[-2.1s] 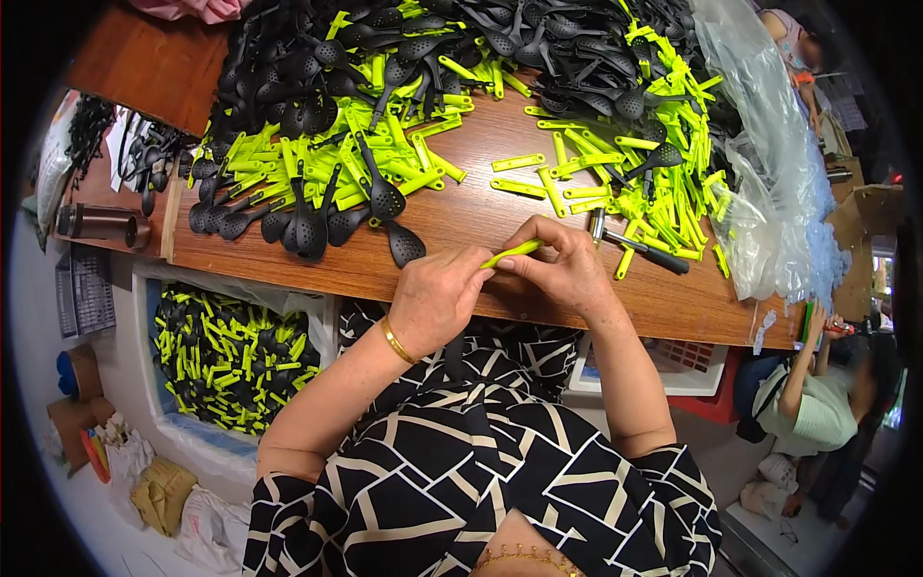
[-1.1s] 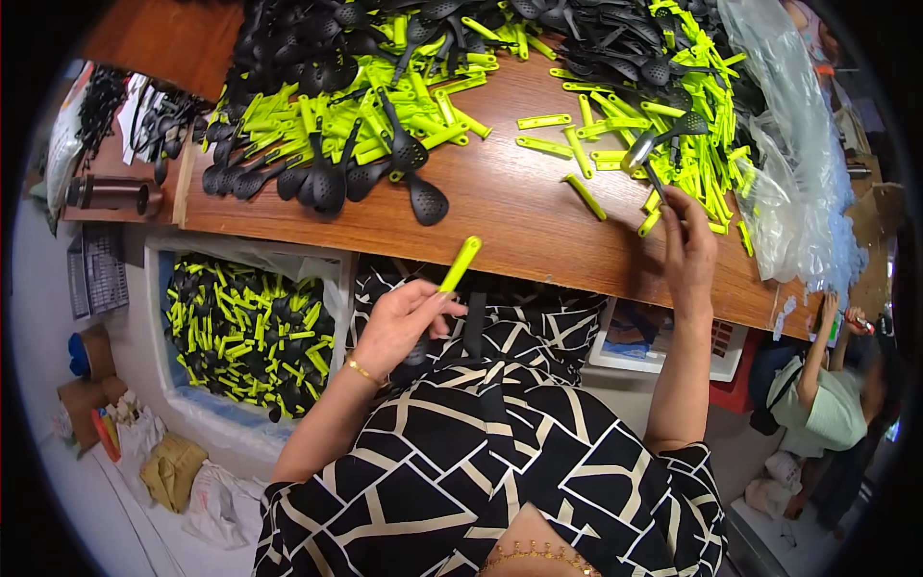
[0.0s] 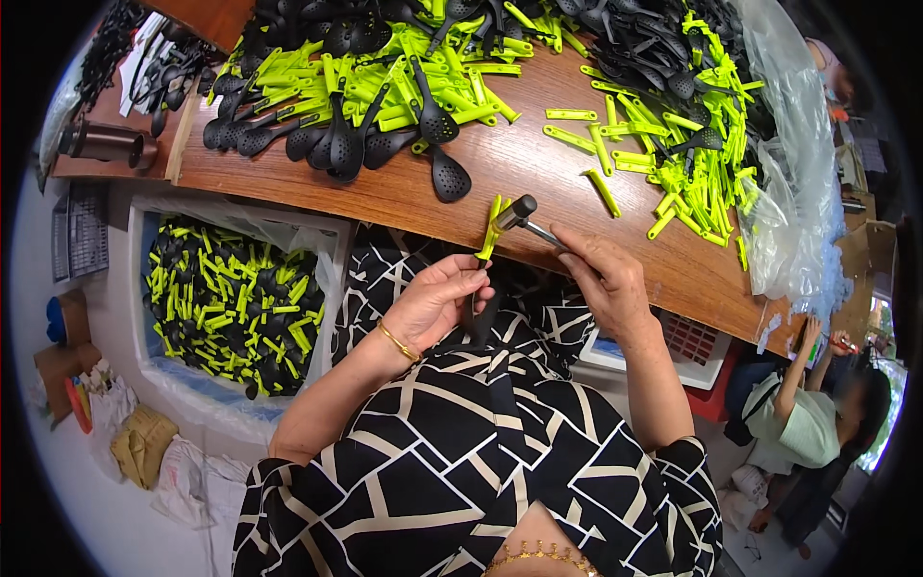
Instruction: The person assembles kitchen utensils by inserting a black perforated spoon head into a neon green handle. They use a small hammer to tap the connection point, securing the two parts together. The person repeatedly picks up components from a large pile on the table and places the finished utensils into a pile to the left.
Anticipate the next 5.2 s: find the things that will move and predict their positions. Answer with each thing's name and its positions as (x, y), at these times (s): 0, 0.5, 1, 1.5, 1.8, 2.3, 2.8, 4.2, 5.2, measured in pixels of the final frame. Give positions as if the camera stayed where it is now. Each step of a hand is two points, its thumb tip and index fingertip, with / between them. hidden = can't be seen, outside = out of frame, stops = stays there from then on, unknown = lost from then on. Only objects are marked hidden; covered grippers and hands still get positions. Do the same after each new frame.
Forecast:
small hammer with black grip: (548, 237) (547, 239) (661, 214) (695, 221) stops
black perforated spoon with green handle: (482, 263) (481, 260) (268, 287) hidden hidden hidden hidden hidden hidden
black perforated spoon head: hidden hidden hidden hidden hidden (589, 27) (592, 96) (551, 201) (500, 247)
neon green handle half: (603, 193) (603, 193) (603, 193) (596, 189) (573, 185) (588, 173) (627, 150) (586, 190) (536, 184)
left hand: (478, 273)/(486, 267) (486, 266)/(487, 264) (268, 288)/(252, 269) (454, 135)/(441, 118) (578, 135)/(580, 114) (586, 82)/(590, 75) (559, 109)/(561, 100) (546, 207)/(561, 187) (522, 219)/(519, 214)
right hand: (564, 261)/(555, 231) (582, 257)/(560, 233) (661, 216)/(663, 200) (601, 198)/(600, 186) (577, 191)/(581, 182) (589, 182)/(593, 171) (619, 160)/(618, 143) (585, 207)/(581, 180) (626, 151)/(623, 146)

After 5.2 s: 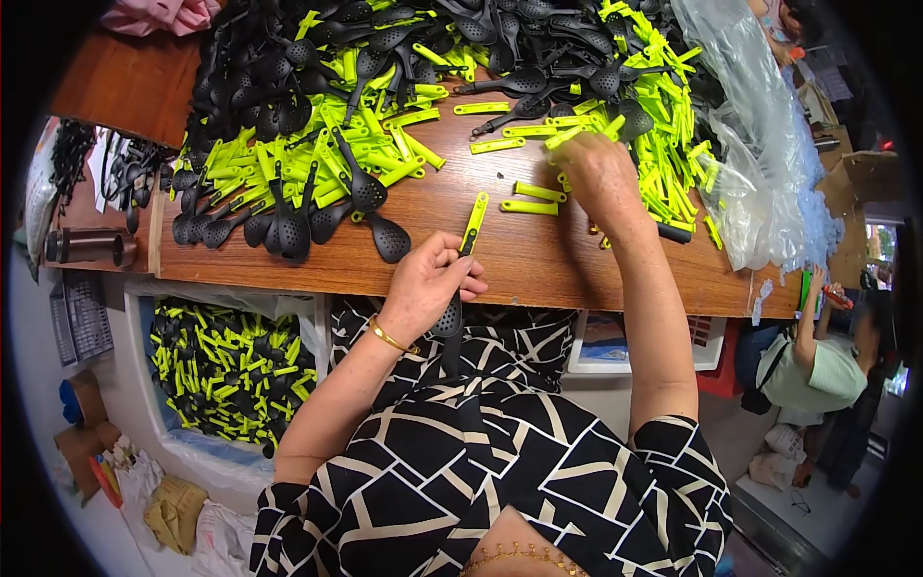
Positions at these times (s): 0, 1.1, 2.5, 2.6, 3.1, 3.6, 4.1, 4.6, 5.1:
small hammer with black grip: (662, 229) (662, 229) (526, 262) (509, 285) (508, 288) (503, 286) (539, 241) (568, 204) (568, 204)
black perforated spoon head: (454, 288) (460, 266) (435, 335) (437, 338) (434, 341) (438, 336) (411, 342) hidden hidden
neon green handle half: (475, 222) (483, 241) (443, 270) (443, 271) (444, 274) (446, 267) (398, 287) hidden hidden
neon green handle cover: (565, 137) (487, 236) (444, 267) (444, 268) (445, 271) (447, 264) (398, 285) hidden hidden
black perforated spoon with green handle: (353, 164) (353, 164) (353, 164) (353, 164) (353, 164) (353, 164) (353, 164) (353, 164) (398, 230)
left hand: (470, 257)/(468, 252) (481, 262)/(480, 253) (441, 304)/(457, 315) (443, 305)/(459, 315) (439, 304)/(460, 311) (446, 306)/(453, 305) (431, 303)/(443, 312) (240, 325)/(233, 316) (406, 223)/(408, 193)
right hand: (565, 163)/(561, 158) (501, 239)/(499, 227) (568, 282)/(560, 262) (556, 290)/(539, 277) (545, 293)/(531, 280) (548, 293)/(532, 280) (572, 254)/(563, 235) (401, 219)/(382, 193) (456, 296)/(431, 280)

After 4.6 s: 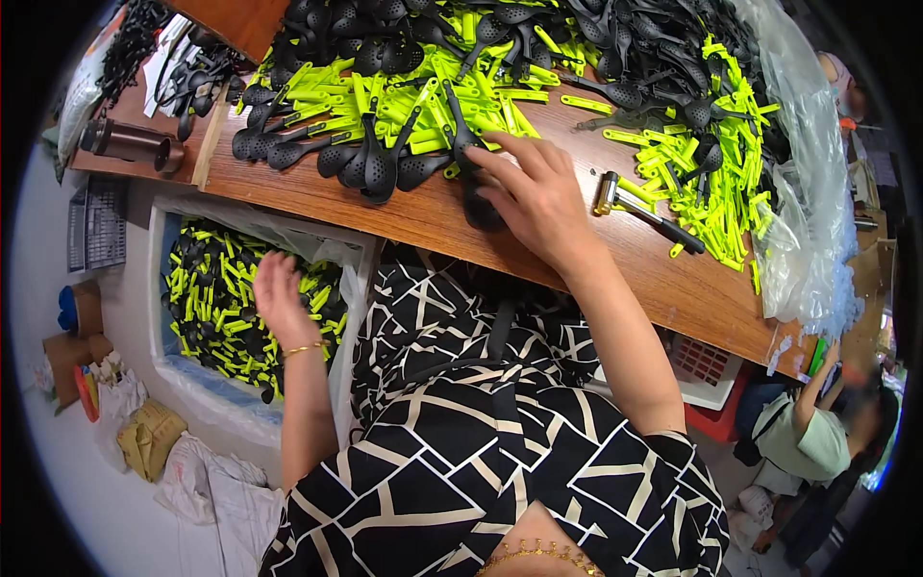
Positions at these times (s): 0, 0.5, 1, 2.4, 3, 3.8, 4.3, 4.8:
black perforated spoon with green handle: (457, 117) (492, 197) (534, 208) (525, 191) (527, 203) stops
left hand: (277, 264)/(269, 254) (498, 192)/(500, 165) (535, 217)/(537, 206) (527, 201)/(526, 183) (529, 209)/(532, 192) stops
right hand: (489, 188)/(480, 157) (528, 276)/(512, 254) (661, 153)/(667, 141) (655, 157)/(661, 151) (687, 180)/(682, 162) (606, 92)/(583, 71) (647, 118)/(644, 109) (614, 125)/(609, 120)

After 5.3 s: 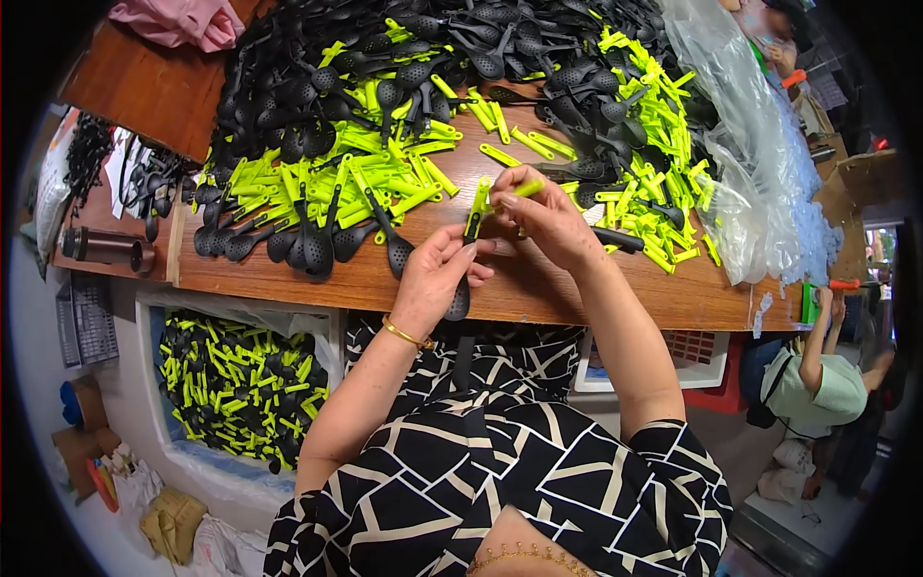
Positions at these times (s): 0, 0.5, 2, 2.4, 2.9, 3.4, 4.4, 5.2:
small hammer with black grip: (603, 235) (603, 235) (603, 235) (603, 235) (603, 235) (603, 235) (603, 235) (545, 293)
black perforated spoon with green handle: (469, 241) (475, 245) (479, 220) (479, 233) (477, 233) (474, 229) (482, 265) (465, 326)
neon green handle cover: (519, 193) (510, 202) (503, 171) hidden hidden hidden hidden hidden
neon green handle cover: hidden hidden hidden (537, 78) (554, 103) (574, 113) (497, 228) (469, 289)
left hand: (474, 244)/(479, 229) (477, 251)/(482, 232) (483, 228)/(488, 213) (483, 244)/(485, 227) (480, 246)/(481, 226) (477, 237)/(479, 219) (490, 260)/(493, 256) (470, 319)/(483, 332)
right hand: (503, 196)/(492, 183) (502, 213)/(502, 190) (504, 178)/(505, 141) (547, 85)/(538, 68) (563, 104)/(560, 97) (576, 110)/(558, 109) (500, 239)/(504, 196) (578, 293)/(564, 277)

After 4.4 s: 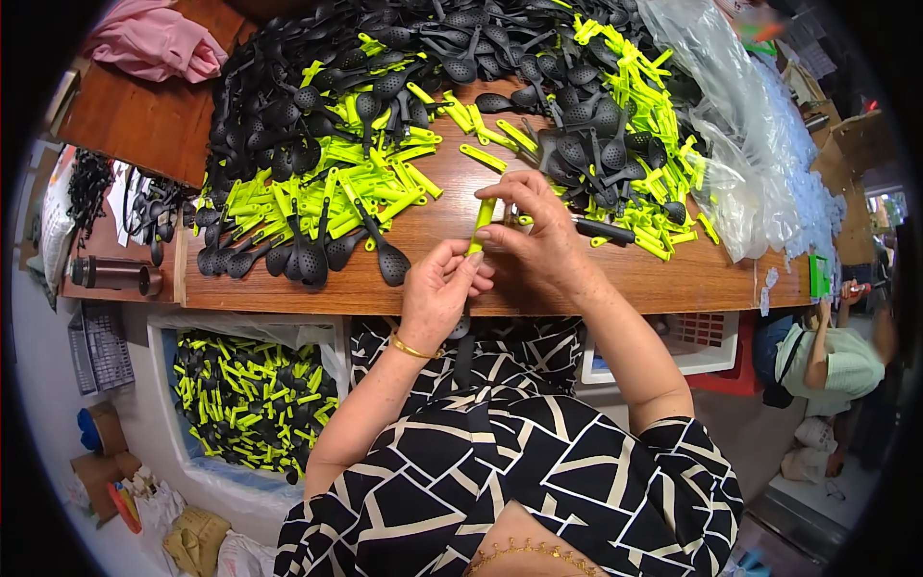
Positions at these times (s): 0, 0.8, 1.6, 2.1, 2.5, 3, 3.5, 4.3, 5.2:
small hammer with black grip: (583, 226) (530, 275) (528, 287) (549, 255) (562, 229) (588, 238) stops
black perforated spoon with green handle: (470, 263) (462, 325) (463, 329) (454, 323) (372, 338) hidden hidden hidden hidden
black perforated spoon with green handle: (375, 234) (375, 234) (375, 234) (375, 234) (375, 234) (375, 231) (416, 258) (441, 248) (433, 234)
neon green handle cover: (482, 225) (462, 288) (467, 292) (457, 286) (380, 309) hidden hidden hidden hidden
neon green handle half: (483, 157) (483, 157) (483, 157) (483, 157) (483, 157) (483, 157) (483, 157) (468, 197) (504, 146)
left hand: (478, 257)/(482, 254) (466, 318)/(480, 329) (460, 325)/(474, 321) (463, 320)/(471, 321) (378, 338)/(386, 337) (344, 304)/(344, 280) (426, 259)/(423, 238) (447, 255)/(448, 237) (441, 242)/(440, 229)
right hand: (486, 236)/(484, 193) (568, 283)/(551, 267) (554, 302)/(538, 279) (579, 277)/(560, 251) (567, 233)/(559, 218) (420, 280)/(417, 266) (505, 168)/(500, 151) (462, 194)/(468, 184) (486, 161)/(496, 148)

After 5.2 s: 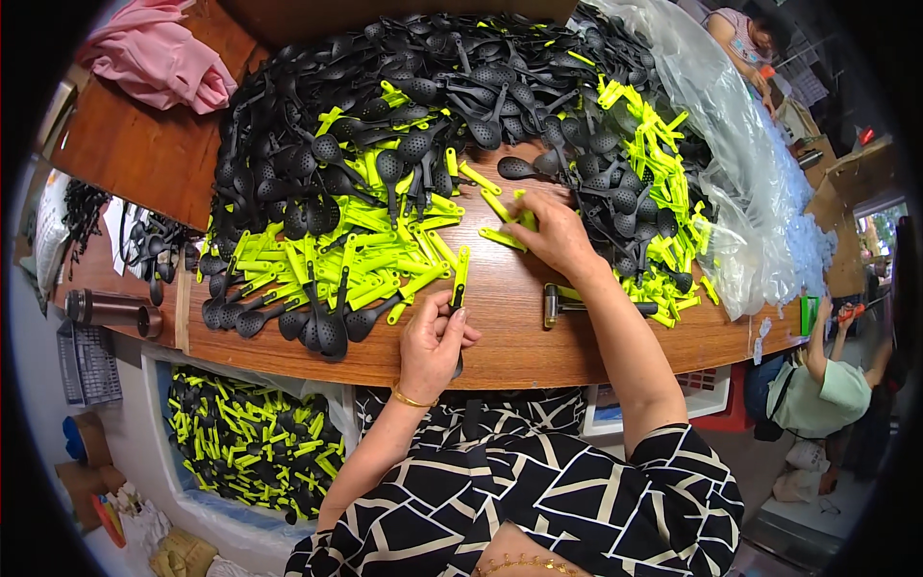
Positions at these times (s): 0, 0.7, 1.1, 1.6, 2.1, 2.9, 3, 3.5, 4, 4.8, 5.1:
black perforated spoon with green handle: (456, 306) (453, 305) (453, 308) (448, 307) (466, 274) (492, 205) (491, 206) (495, 214) (495, 220) (532, 252) (464, 389)
neon green handle half: (525, 213) (555, 234) (555, 234) hidden hidden hidden hidden hidden hidden hidden hidden
neon green handle cover: hidden hidden hidden hidden hidden (583, 203) (567, 211) (517, 185) (510, 193) (553, 223) (480, 356)
left hand: (463, 313)/(460, 299) (458, 314)/(456, 298) (457, 318)/(455, 304) (455, 315)/(453, 301) (469, 284)/(469, 272) (497, 211)/(501, 200) (494, 212)/(497, 201) (497, 216)/(502, 201) (500, 221)/(505, 212) (539, 250)/(544, 244) (466, 383)/(477, 380)
right hand: (507, 230)/(518, 215) (582, 157)/(577, 128) (653, 180)/(640, 162) (593, 163)/(571, 142) (563, 186)/(541, 166) (595, 190)/(590, 185) (584, 211)/(574, 201) (515, 199)/(518, 164) (514, 192)/(518, 164) (555, 224)/(556, 195) (611, 322)/(616, 311)

